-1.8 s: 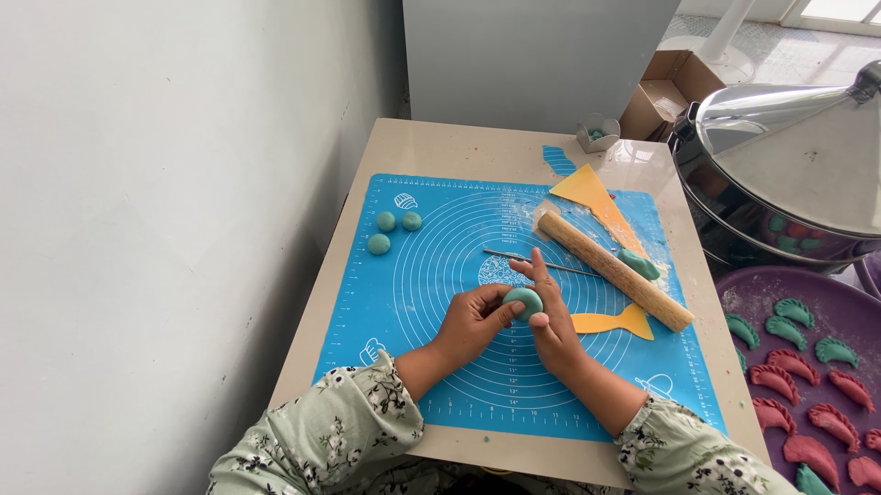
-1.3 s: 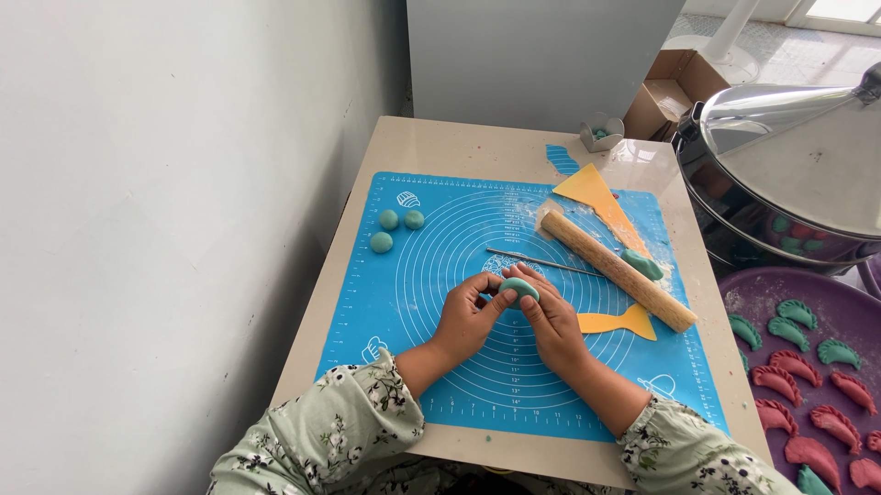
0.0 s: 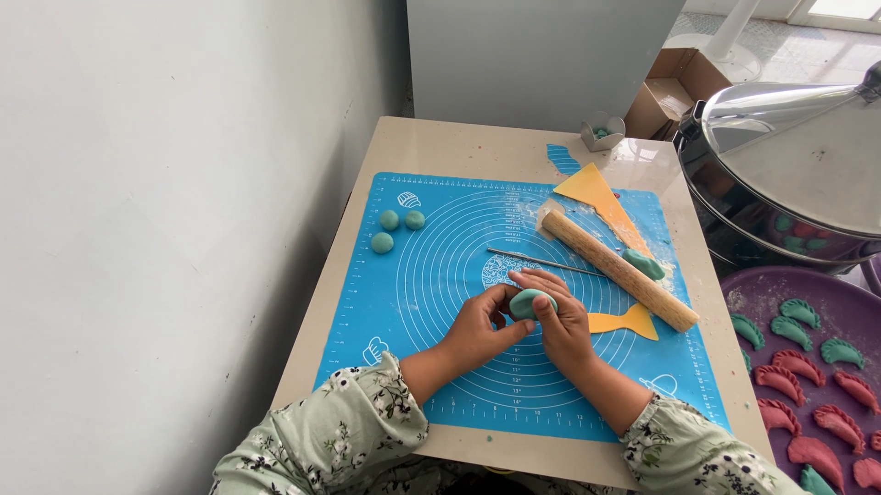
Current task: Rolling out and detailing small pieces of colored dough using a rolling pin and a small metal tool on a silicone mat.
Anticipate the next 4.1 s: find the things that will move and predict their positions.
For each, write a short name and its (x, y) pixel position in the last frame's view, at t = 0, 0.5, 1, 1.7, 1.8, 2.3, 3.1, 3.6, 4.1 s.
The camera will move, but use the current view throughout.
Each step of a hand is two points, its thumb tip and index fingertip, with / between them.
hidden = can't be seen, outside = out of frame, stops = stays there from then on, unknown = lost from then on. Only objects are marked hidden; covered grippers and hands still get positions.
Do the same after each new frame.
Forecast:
left hand: (531, 324)/(529, 308) (533, 315)/(531, 313) (524, 300)/(523, 301) (521, 300)/(518, 303) (528, 309)/(522, 305) (521, 297)/(517, 295) (529, 311)/(520, 307) (526, 302)/(520, 306) (527, 310)/(520, 286)
right hand: (538, 299)/(514, 278) (532, 299)/(507, 282) (542, 316)/(521, 268) (542, 307)/(526, 271) (537, 294)/(522, 283) (544, 289)/(531, 264) (538, 296)/(525, 274) (546, 298)/(529, 268) (541, 291)/(526, 275)

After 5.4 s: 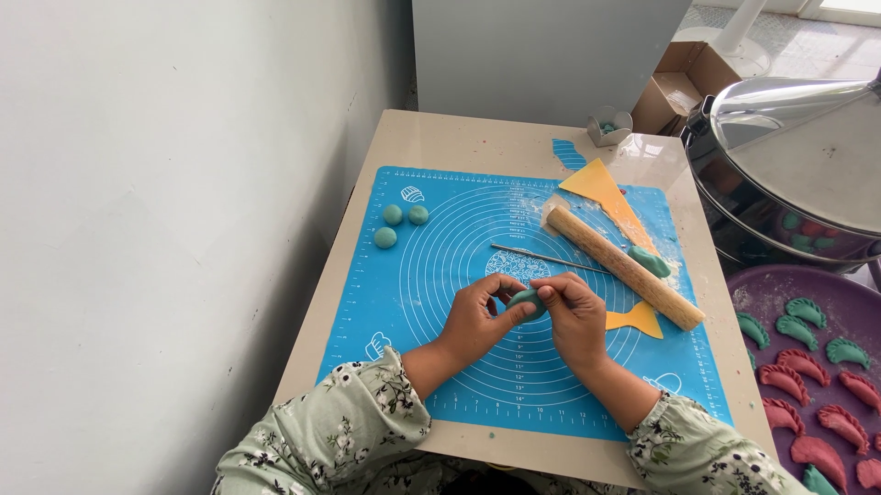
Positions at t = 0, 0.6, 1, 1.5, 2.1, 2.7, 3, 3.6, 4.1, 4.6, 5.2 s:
left hand: (535, 306)/(528, 293) (535, 308)/(528, 301) (522, 291)/(519, 285) (529, 300)/(526, 300) (534, 308)/(530, 298) (539, 313)/(533, 303) (531, 305)/(527, 295) (533, 307)/(524, 295) (533, 309)/(520, 289) (528, 307)/(514, 275) (536, 314)/(526, 322)
right hand: (543, 283)/(531, 280) (535, 294)/(524, 281) (537, 303)/(542, 255) (544, 288)/(533, 286) (537, 292)/(528, 290) (540, 293)/(527, 282) (550, 289)/(530, 272) (545, 289)/(531, 286) (537, 288)/(525, 291) (540, 297)/(524, 284) (591, 297)/(541, 280)

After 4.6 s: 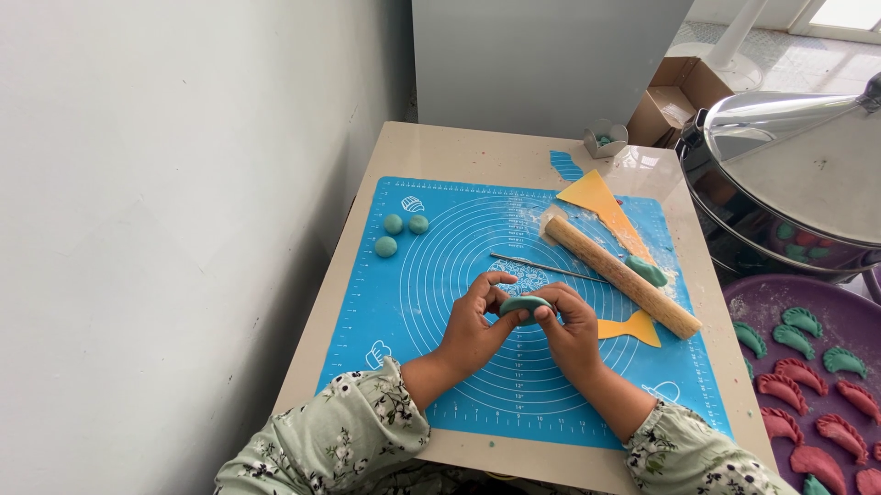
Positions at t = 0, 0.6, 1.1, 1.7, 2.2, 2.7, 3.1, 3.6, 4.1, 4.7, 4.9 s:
green dough disc: (526, 307) (536, 316) (549, 341) (541, 342) (535, 320) (524, 305) (528, 306) (529, 300) (527, 305) (524, 312) (521, 305)
left hand: (528, 314)/(514, 283) (535, 321)/(525, 329) (552, 360)/(542, 344) (546, 354)/(531, 350) (535, 331)/(527, 330) (533, 314)/(531, 308) (532, 315)/(527, 318) (524, 311)/(515, 281) (531, 314)/(527, 303) (539, 325)/(528, 320) (529, 315)/(519, 293)
right hand: (539, 304)/(523, 292) (590, 304)/(540, 288) (589, 287)/(560, 326) (578, 291)/(547, 329) (612, 303)/(540, 308) (540, 297)/(528, 292) (531, 301)/(524, 290) (551, 296)/(543, 270) (543, 299)/(528, 297) (543, 299)/(526, 302) (552, 297)/(539, 289)

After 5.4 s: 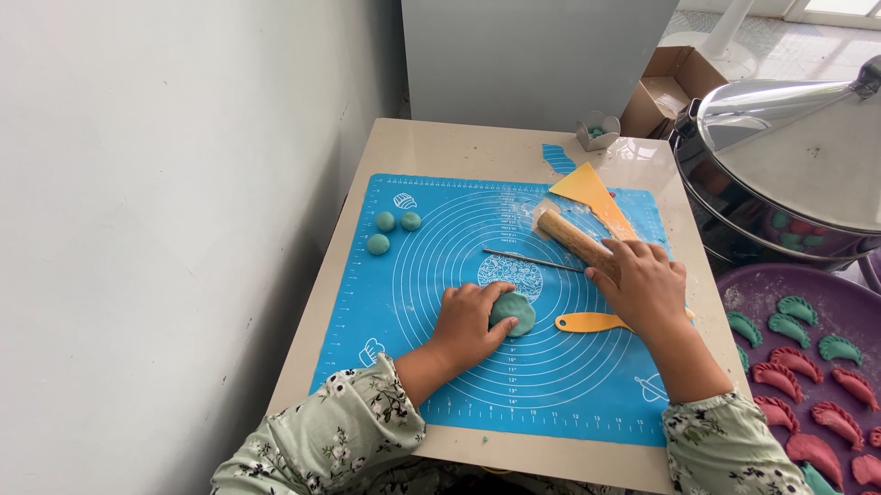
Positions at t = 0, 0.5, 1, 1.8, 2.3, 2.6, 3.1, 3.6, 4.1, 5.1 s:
wooden rolling pin: (613, 267) (610, 260) (571, 298) (518, 292) (514, 299) (515, 302) (513, 308) (516, 330) (518, 304) (555, 317)
left hand: (514, 319)/(511, 284) (518, 328)/(516, 290) (522, 333)/(521, 297) (506, 293)/(500, 267) (500, 280)/(488, 248) (508, 284)/(504, 251) (510, 318)/(495, 244) (511, 372)/(489, 282) (521, 287)/(490, 229) (499, 270)/(507, 265)
right hand: (592, 270)/(604, 243) (605, 273)/(610, 247) (568, 290)/(553, 269) (525, 312)/(514, 278) (525, 294)/(522, 266) (520, 294)/(518, 266) (515, 312)/(519, 270) (511, 346)/(518, 293) (519, 275)/(524, 243) (561, 312)/(552, 296)

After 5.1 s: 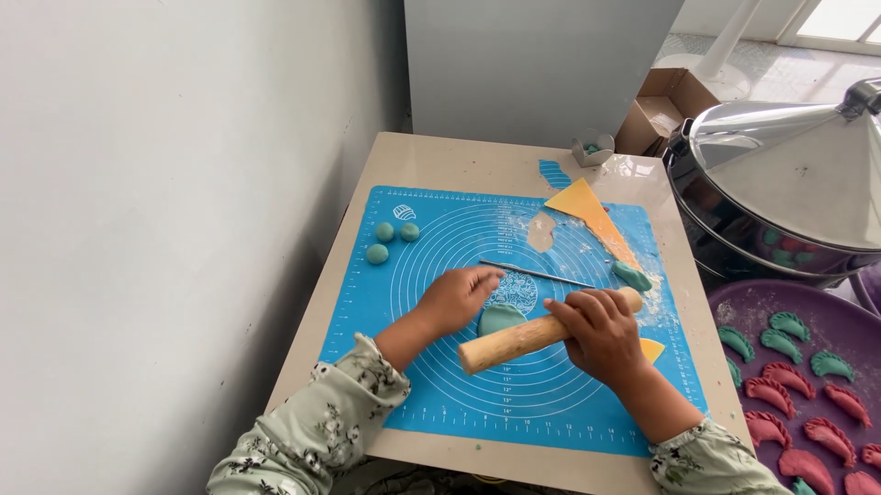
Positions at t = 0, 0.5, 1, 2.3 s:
green dough disc: (501, 320) (510, 338) (509, 319) (509, 319)
wooden rolling pin: (551, 329) (545, 316) (555, 302) (552, 340)
left hand: (496, 281)/(504, 277) (508, 318)/(506, 304) (486, 294)/(484, 266) (527, 379)/(507, 309)
right hand: (557, 323)/(548, 307) (549, 322)/(548, 293) (556, 317)/(562, 283) (527, 379)/(535, 321)

